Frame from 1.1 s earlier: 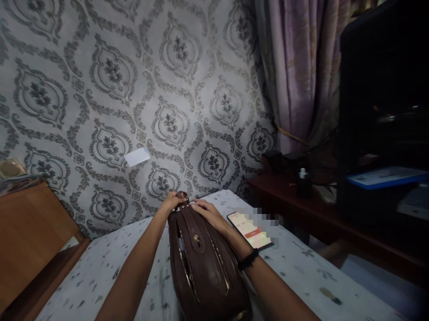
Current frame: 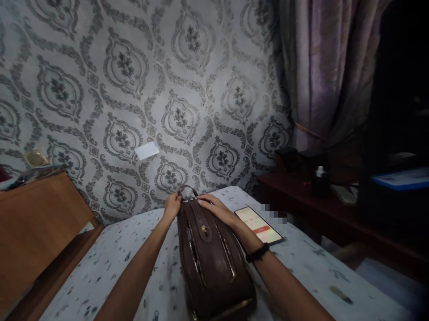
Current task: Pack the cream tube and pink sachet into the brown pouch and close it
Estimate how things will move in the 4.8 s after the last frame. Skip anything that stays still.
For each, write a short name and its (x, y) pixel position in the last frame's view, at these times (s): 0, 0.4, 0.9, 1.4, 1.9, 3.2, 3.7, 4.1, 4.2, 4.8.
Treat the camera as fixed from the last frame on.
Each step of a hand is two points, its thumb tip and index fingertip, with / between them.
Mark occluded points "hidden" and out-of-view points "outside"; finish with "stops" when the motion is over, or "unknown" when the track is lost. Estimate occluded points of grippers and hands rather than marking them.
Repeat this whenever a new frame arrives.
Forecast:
left hand: (185, 196)/(183, 195) (184, 197)/(183, 200) (199, 197)/(196, 198) (198, 189)/(195, 192) (199, 194)/(194, 196) (179, 195)/(181, 201) (194, 192)/(190, 193) (204, 194)/(197, 195) unknown
right hand: (197, 201)/(194, 198) (196, 201)/(194, 198) (197, 201)/(194, 199) (200, 203)/(201, 201) (202, 204)/(197, 199) (212, 225)/(204, 211) (212, 225)/(204, 212) (212, 225)/(204, 212) (211, 225)/(204, 212) (212, 226)/(203, 216)

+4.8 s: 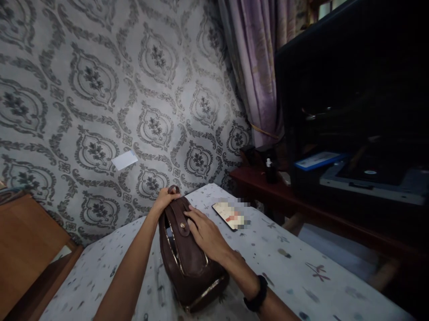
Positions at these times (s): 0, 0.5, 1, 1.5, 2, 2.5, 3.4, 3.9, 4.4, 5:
left hand: (181, 196)/(176, 197) (182, 197)/(176, 197) (180, 194)/(176, 197) (168, 200)/(165, 204) (165, 199)/(164, 202) (168, 200)/(167, 201) (181, 197)/(177, 198) (182, 198)/(179, 199) (167, 200)/(165, 203) (165, 200)/(165, 204)
right hand: (189, 220)/(182, 213) (191, 225)/(182, 214) (192, 225)/(182, 215) (192, 224)/(184, 214) (192, 225)/(184, 215) (192, 225)/(184, 215) (193, 228)/(182, 217) (193, 228)/(183, 217) (184, 229)/(183, 214) (174, 238)/(171, 224)

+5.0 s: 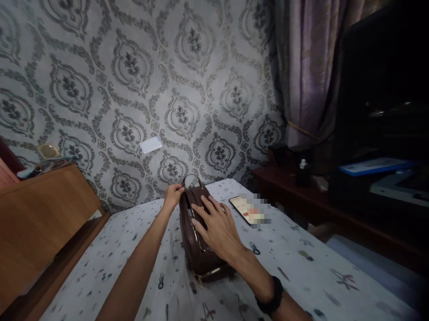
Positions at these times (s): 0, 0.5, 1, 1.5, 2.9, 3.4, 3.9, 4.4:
left hand: (185, 186)/(184, 189) (186, 187)/(185, 191) (185, 193)/(186, 194) (187, 193)/(185, 195) (203, 184)/(198, 187) (205, 187)/(200, 191) (186, 192)/(185, 194) (185, 192)/(183, 196)

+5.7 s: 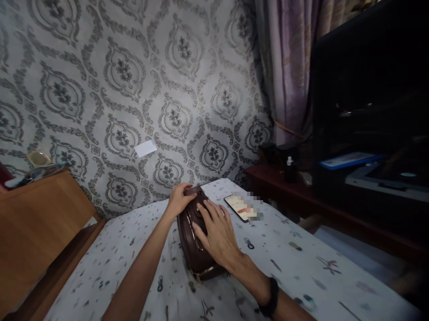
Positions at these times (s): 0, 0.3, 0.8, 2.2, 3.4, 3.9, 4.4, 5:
left hand: (194, 194)/(193, 188) (201, 190)/(197, 192) (200, 189)/(196, 192) (184, 201)/(184, 198) (184, 202)/(181, 210) (187, 201)/(185, 205) (202, 190)/(200, 188) (201, 190)/(199, 190)
right hand: (196, 221)/(197, 205) (196, 222)/(196, 207) (196, 223)/(196, 207) (197, 225)/(190, 213) (195, 226)/(190, 216) (196, 227)/(190, 213) (205, 223)/(199, 213) (205, 224)/(199, 213)

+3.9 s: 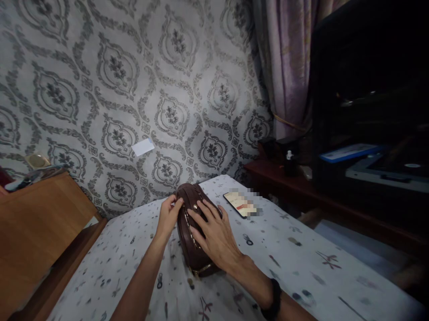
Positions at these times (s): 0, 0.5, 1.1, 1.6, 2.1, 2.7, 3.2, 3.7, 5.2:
left hand: (184, 198)/(183, 203) (200, 187)/(198, 185) (199, 188)/(196, 188) (200, 190)/(198, 190) (200, 190)/(198, 189) (188, 198)/(185, 197) (183, 202)/(183, 206) (183, 203)/(182, 211) (185, 208)/(186, 210)
right hand: (193, 224)/(188, 211) (202, 221)/(197, 210) (202, 222)/(196, 210) (202, 221)/(197, 212) (214, 212)/(209, 203) (195, 226)/(196, 206) (195, 230)/(193, 211) (196, 230)/(194, 211) (205, 196)/(201, 196)

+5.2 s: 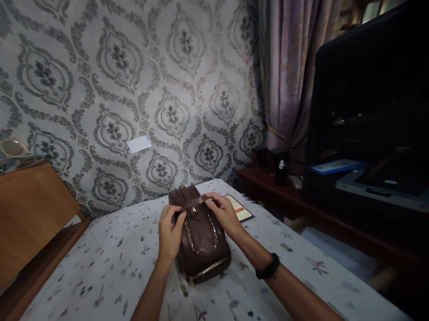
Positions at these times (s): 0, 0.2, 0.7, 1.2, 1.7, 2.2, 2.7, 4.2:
left hand: (183, 211)/(185, 212) (182, 211)/(184, 210) (220, 235)/(218, 221) (219, 234)/(218, 221) (203, 201)/(209, 189) (201, 197)/(202, 200) (203, 199)/(203, 203) (196, 208)/(198, 201)
right hand: (205, 199)/(200, 199) (205, 199)/(200, 200) (204, 195)/(201, 198) (203, 195)/(205, 202) (207, 210)/(206, 197) (210, 218)/(207, 204) (208, 219)/(207, 204) (206, 222)/(207, 203)

